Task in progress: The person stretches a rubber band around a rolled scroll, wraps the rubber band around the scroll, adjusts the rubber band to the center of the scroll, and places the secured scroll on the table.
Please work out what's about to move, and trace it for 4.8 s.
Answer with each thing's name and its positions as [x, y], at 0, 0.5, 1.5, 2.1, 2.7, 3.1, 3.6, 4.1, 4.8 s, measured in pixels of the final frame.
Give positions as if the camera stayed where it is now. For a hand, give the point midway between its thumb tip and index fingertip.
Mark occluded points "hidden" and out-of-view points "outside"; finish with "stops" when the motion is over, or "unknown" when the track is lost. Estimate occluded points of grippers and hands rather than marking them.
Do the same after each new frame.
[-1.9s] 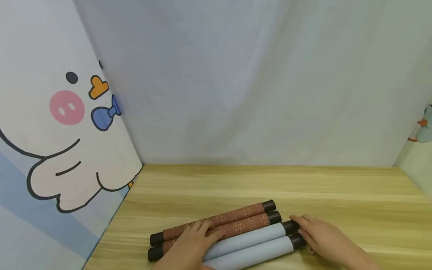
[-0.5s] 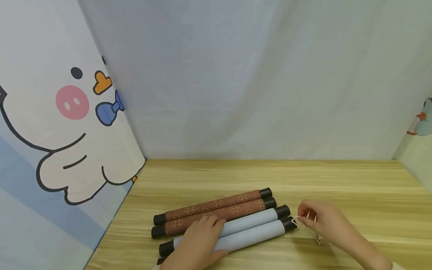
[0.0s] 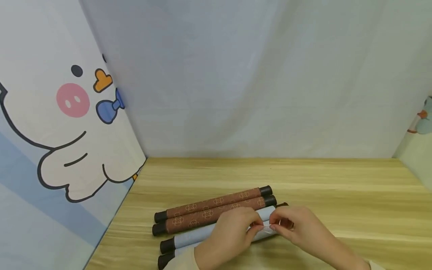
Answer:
white rubber band: [266, 225] [263, 223] [271, 242] [257, 249] [265, 257] [266, 268] [266, 267] outside [265, 252]
left hand: [258, 222] [246, 226] [265, 251] [251, 231] [251, 238] [243, 226] [258, 259] outside [260, 243]
right hand: [265, 220] [269, 211] [265, 227] unknown

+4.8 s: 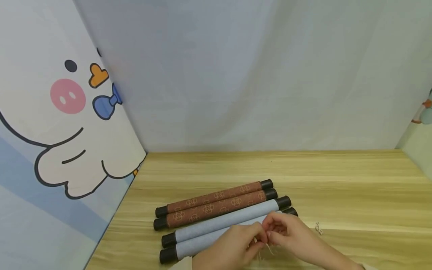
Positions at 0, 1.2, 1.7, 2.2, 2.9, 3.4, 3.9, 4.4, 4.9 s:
light blue rolled scroll: [227, 229] [227, 229] [227, 229] [227, 229] [227, 228] [228, 229] [228, 226] [234, 223] [240, 226]
white rubber band: [266, 247] [256, 237] [282, 239] [264, 253] [276, 229] [289, 210] [294, 205] [299, 203] [300, 216]
left hand: [260, 238] [251, 215] outside [253, 235] [244, 223] [218, 227] [218, 224] [222, 221] [224, 220]
right hand: [259, 228] [259, 242] [263, 222] [258, 257] [265, 226] [278, 206] [276, 202] [275, 193] [280, 193]

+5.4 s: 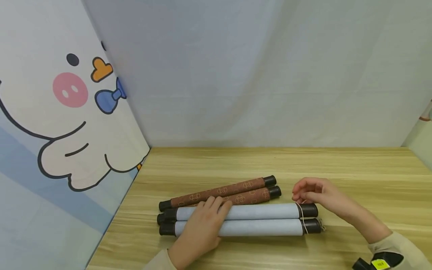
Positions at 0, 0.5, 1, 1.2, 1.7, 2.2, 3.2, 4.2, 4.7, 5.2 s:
light blue rolled scroll: [240, 221] [236, 216] [236, 217] [236, 216] [235, 217] [239, 225] [229, 213] [236, 225] [229, 217] [229, 217]
white rubber band: [302, 218] [298, 212] [298, 213] [298, 213] [297, 217] [300, 217] [291, 209] [304, 236] [294, 220] [295, 219]
left hand: [224, 215] [222, 211] [222, 212] [221, 212] [221, 213] [222, 217] [217, 210] stops
right hand: [289, 189] [293, 205] [291, 208] [290, 208] [284, 205] [293, 195] [272, 204] [292, 176] [293, 183] [293, 186]

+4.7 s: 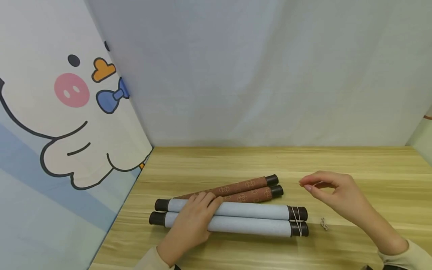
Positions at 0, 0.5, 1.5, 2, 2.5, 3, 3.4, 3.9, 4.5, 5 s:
light blue rolled scroll: [229, 218] [229, 217] [226, 220] [231, 224] [229, 222] [229, 221] [226, 218] [225, 212] [225, 212] [221, 201]
white rubber band: [297, 221] [297, 221] [296, 228] [301, 220] [289, 228] [290, 228] [287, 223] [283, 209] [280, 205] [272, 204]
left hand: [215, 209] [215, 210] [212, 211] [215, 213] [216, 212] [214, 211] [211, 210] [211, 208] [212, 207] [207, 199]
right hand: [295, 183] [295, 186] [284, 215] [282, 194] [268, 210] [278, 196] [284, 193] [277, 208] [276, 206] [268, 223]

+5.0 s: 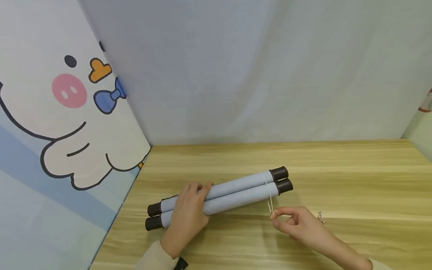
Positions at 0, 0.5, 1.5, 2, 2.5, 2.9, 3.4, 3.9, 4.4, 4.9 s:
light blue rolled scroll: [221, 197] [218, 203] [224, 211] [236, 211] [250, 215] [246, 210] [249, 211] [251, 210] [249, 211] [247, 208]
white rubber band: [270, 198] [265, 195] [278, 210] [278, 208] [280, 209] [282, 210] [274, 210] [266, 210] [259, 210] [251, 208]
left hand: [207, 195] [206, 198] [216, 206] [223, 204] [220, 208] [218, 205] [220, 205] [222, 206] [220, 205] [213, 204]
right hand: [267, 216] [284, 200] [264, 204] [264, 203] [260, 209] [270, 203] [264, 206] [258, 207] [262, 204] [278, 201]

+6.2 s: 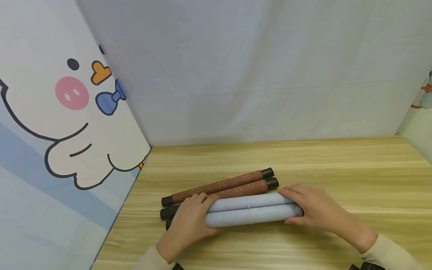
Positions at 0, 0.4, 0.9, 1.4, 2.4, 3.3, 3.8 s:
light blue rolled scroll: [246, 210] [242, 212] [239, 211] stops
white rubber band: hidden hidden hidden [317, 214] [270, 202] [252, 214] [250, 214]
left hand: [218, 208] [214, 215] [212, 212] [211, 203] [244, 206] [246, 210] [240, 215]
right hand: [275, 201] [269, 202] [267, 203] [297, 186] [267, 202] [248, 210] [252, 206]

